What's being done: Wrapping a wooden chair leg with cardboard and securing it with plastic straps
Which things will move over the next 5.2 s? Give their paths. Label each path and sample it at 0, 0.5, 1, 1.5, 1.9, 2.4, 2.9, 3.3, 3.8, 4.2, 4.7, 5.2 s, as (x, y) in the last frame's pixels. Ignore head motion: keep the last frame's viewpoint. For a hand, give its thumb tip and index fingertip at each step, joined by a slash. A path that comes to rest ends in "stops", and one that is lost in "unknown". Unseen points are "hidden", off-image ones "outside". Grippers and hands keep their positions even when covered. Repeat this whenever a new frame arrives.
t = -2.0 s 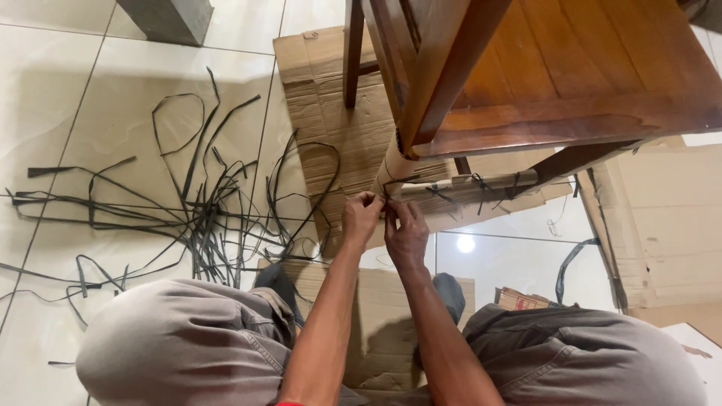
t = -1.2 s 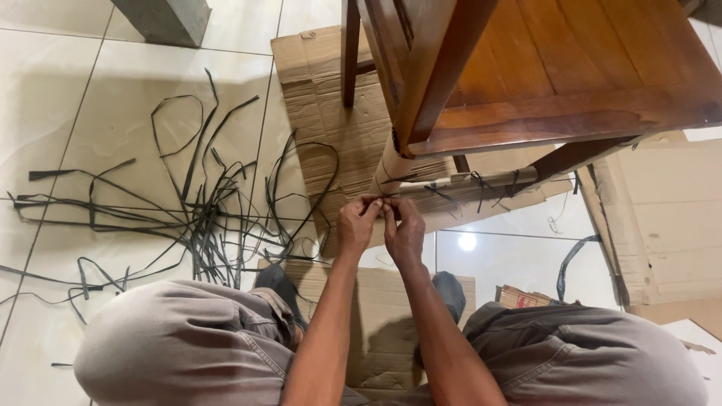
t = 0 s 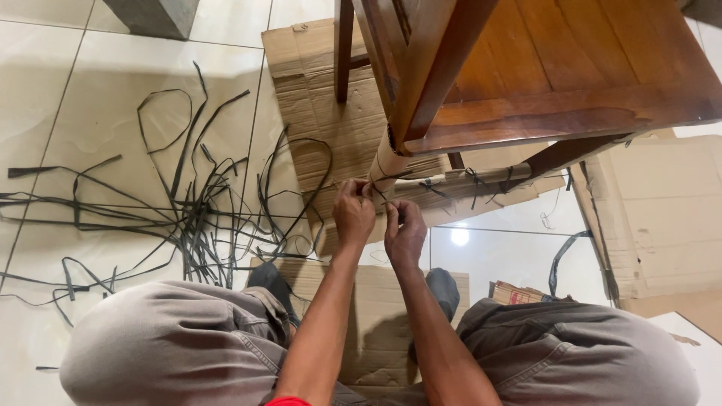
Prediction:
left hand: (368, 188)/(369, 187) (364, 186)/(367, 187) (384, 201)/(378, 199) (372, 200)/(371, 199) (365, 212)/(361, 193) (367, 215)/(367, 181) (340, 232)/(330, 212) (312, 248)/(307, 240) (291, 269)/(292, 262) (281, 272)/(282, 267) (265, 282)/(267, 277) (255, 287)/(257, 280)
right hand: (390, 203)/(391, 208) (383, 212)/(385, 219) (380, 218)/(384, 222) (378, 219)/(381, 224) (381, 233)/(383, 226) (369, 219)/(384, 196) (370, 220)/(380, 201) (381, 228)/(388, 211) (329, 261)/(327, 258) (299, 269)/(297, 265) (294, 268)/(295, 262) (249, 232)/(251, 221)

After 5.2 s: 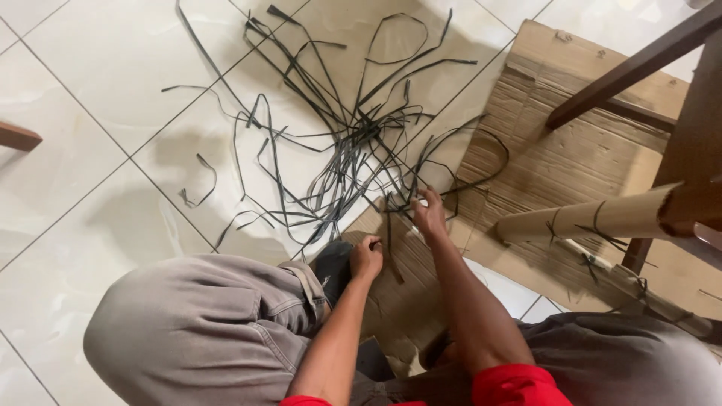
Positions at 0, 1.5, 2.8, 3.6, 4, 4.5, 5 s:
short black plastic strap: (408, 205) (454, 250) (539, 258) (536, 265) (537, 270) (523, 261) (514, 260)
left hand: (377, 244)/(380, 239) (457, 229)/(456, 228) (547, 221)/(542, 217) (557, 233)/(546, 241) (539, 238)/(529, 238) (531, 239)/(527, 241) (517, 257)/(517, 252)
right hand: (411, 199)/(416, 190) (465, 252)/(467, 261) (552, 271)/(546, 268) (536, 270)/(531, 264) (541, 271)/(535, 264) (510, 275)/(516, 261) (503, 272)/(504, 264)

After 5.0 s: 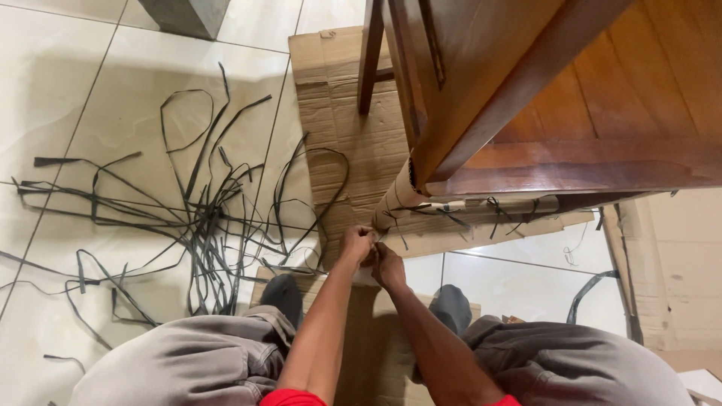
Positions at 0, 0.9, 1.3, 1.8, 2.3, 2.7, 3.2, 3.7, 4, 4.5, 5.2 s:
right hand: (370, 257)/(371, 247) (384, 250)/(385, 250) (379, 233)/(379, 236) (376, 241)/(379, 239) (377, 249)/(374, 237) (374, 252)/(373, 233) (379, 242)/(379, 236) stops

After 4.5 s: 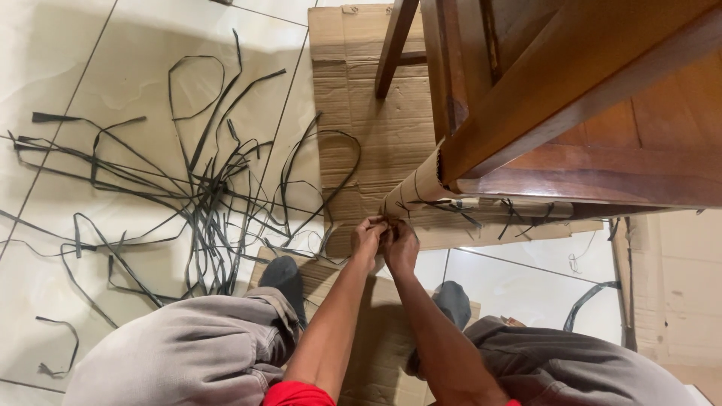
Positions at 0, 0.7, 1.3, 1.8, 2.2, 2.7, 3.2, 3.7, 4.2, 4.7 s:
short black plastic strap: (387, 223) (385, 226) (390, 219) (391, 220) (392, 219) (386, 208) (390, 207) (391, 221) stops
left hand: (386, 224)/(385, 220) (378, 224)/(378, 222) (379, 214)/(378, 214) (375, 207)/(378, 209) (377, 204)/(375, 206) (368, 208)/(365, 203) (384, 210)/(383, 197) (385, 211)/(381, 209) (380, 206)/(378, 208) (376, 208)/(374, 210)
right hand: (390, 230)/(389, 224) (391, 232)/(394, 226) (403, 228)/(409, 230) (399, 232)/(399, 228) (406, 230)/(408, 229) (413, 238)/(412, 243) (408, 241)/(405, 245) (401, 226)/(401, 228) (405, 222)/(406, 228) (401, 227)/(401, 237)

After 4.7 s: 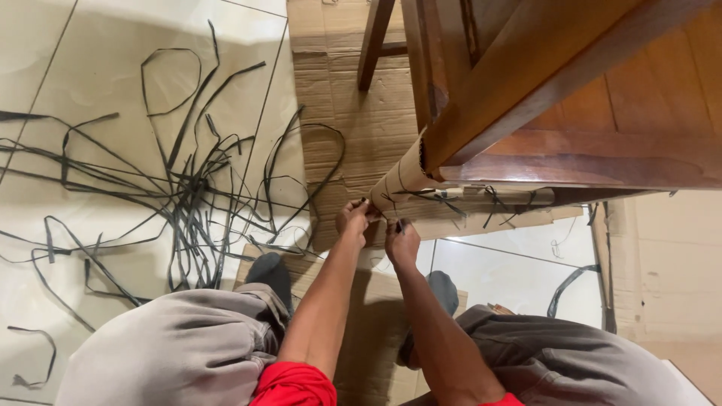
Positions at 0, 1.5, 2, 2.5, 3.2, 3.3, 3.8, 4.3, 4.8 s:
left hand: (366, 201)/(364, 203) (370, 232)/(375, 224) (368, 230)/(371, 223) (372, 224)/(373, 223) (367, 210)/(375, 218) (370, 209)/(376, 218) (378, 206)/(377, 213) stops
right hand: (392, 220)/(391, 230) (379, 217)/(377, 228) (383, 219)/(385, 219) stops

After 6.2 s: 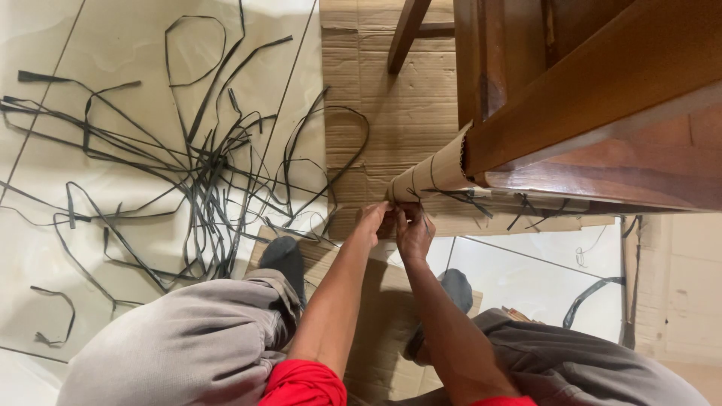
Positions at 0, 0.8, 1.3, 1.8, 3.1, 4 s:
left hand: (393, 199)/(388, 204) (390, 203)/(388, 209) (388, 203)/(390, 205) (391, 211)/(391, 204) (381, 199)/(385, 199) (369, 201)/(373, 195)
right hand: (396, 207)/(400, 208) (397, 216)/(399, 207) (398, 213)/(396, 209) (399, 217)/(397, 209) (401, 215)/(399, 212) (400, 237)/(401, 241)

